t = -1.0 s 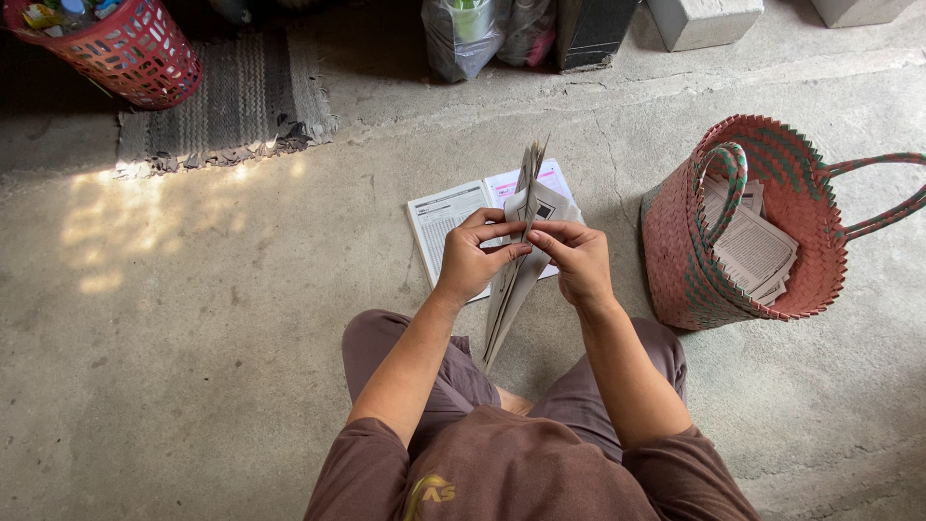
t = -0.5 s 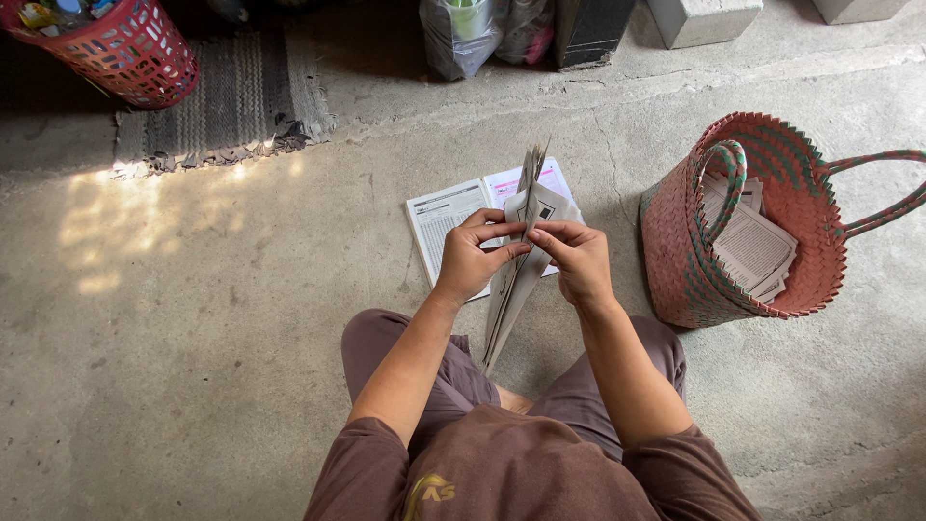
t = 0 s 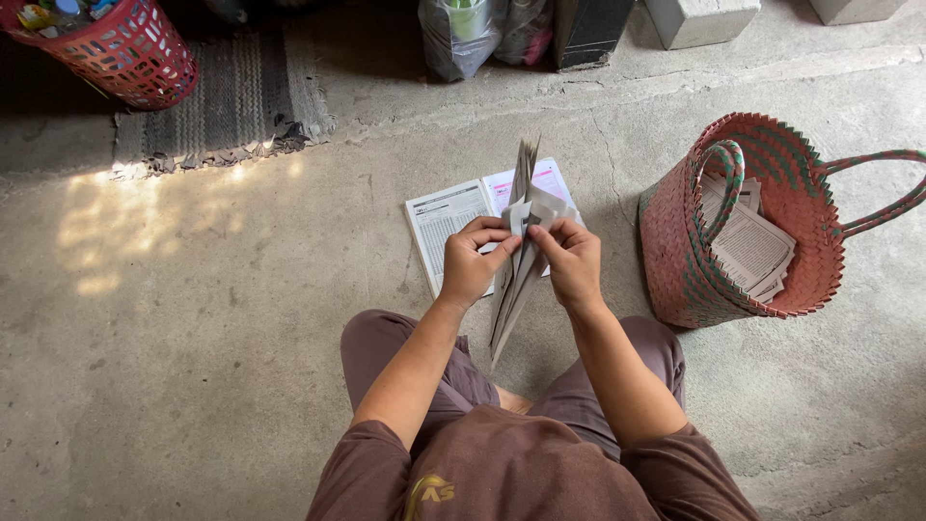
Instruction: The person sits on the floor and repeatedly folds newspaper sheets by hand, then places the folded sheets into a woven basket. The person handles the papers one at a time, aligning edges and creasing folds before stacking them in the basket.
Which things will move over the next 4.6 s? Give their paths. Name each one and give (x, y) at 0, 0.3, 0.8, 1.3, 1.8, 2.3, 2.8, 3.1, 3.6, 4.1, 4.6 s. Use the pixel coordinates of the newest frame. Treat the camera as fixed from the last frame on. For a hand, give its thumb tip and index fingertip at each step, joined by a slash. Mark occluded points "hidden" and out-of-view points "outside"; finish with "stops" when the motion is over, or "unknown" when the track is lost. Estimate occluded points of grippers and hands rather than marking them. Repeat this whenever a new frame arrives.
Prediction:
stack of newsprint sheets: (519, 253) (506, 259) (525, 258) (524, 257) (498, 259) (646, 268) (501, 229) (548, 211) (520, 274) (829, 122) (720, 207)
left hand: (511, 238)/(512, 233) (345, 226)/(354, 219) (507, 234)/(506, 230) (504, 235)/(495, 218) (505, 239)/(508, 234) (373, 220)/(380, 226) (475, 230)/(445, 185) (490, 236)/(486, 216) (494, 268)/(479, 238) (607, 131)/(585, 70) (446, 269)/(411, 256)
right hand: (542, 227)/(540, 228) (681, 218)/(678, 214) (545, 230)/(539, 221) (545, 226)/(536, 219) (533, 238)/(532, 231) (664, 202)/(658, 223) (550, 230)/(556, 219) (615, 184)/(664, 130) (552, 266)/(563, 253) (873, 134)/(884, 126) (759, 186)/(787, 168)

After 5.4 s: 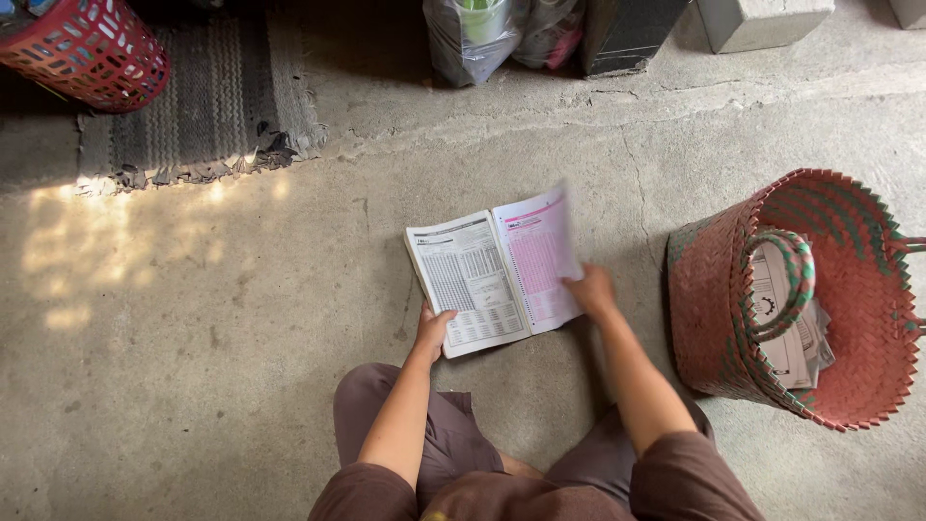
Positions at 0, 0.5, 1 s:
blue-covered workbook: (503, 272) (511, 256) outside
left hand: (456, 305)/(445, 287) (457, 280)/(477, 268) (735, 276)/(715, 218)
right hand: (557, 283)/(563, 274) (538, 293)/(543, 262) outside

